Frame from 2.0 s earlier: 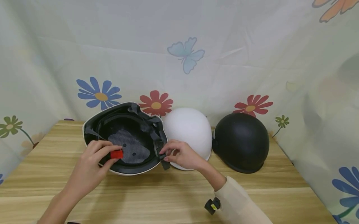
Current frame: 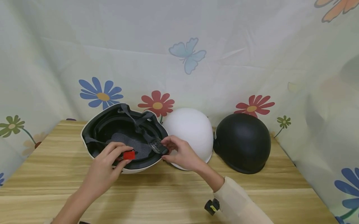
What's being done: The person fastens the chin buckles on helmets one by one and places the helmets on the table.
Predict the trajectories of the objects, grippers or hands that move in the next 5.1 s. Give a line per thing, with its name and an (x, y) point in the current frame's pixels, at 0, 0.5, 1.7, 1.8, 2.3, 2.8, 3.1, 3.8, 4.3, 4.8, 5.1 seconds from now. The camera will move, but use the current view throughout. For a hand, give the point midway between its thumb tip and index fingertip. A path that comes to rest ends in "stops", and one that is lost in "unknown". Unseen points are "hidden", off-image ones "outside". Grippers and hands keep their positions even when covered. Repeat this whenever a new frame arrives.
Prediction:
left hand: (129, 155) (134, 154) (134, 154) (134, 154) (133, 154) (135, 153) (137, 152) (134, 152) (128, 149) (127, 153) (124, 158)
right hand: (159, 150) (154, 151) (148, 153) (148, 154) (148, 153) (148, 155) (146, 154) (144, 153) (149, 151) (155, 150) (157, 150)

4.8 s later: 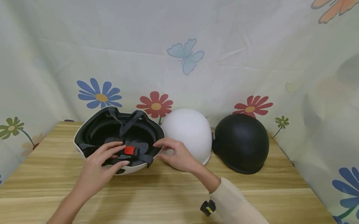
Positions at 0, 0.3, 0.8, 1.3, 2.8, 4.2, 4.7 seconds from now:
left hand: (125, 154) (122, 159) (116, 163) (109, 161) (139, 167) (128, 156) (119, 145)

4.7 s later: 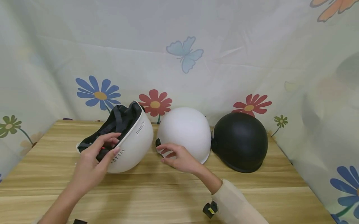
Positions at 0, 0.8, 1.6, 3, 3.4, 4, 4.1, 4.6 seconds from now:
white helmet with chin strap: (118, 139) (127, 136) (114, 132) (118, 138) stops
left hand: (118, 142) (99, 131) (78, 130) (82, 147) (87, 145) stops
right hand: (156, 154) (157, 150) (158, 147) (153, 148) (153, 148) (152, 147) stops

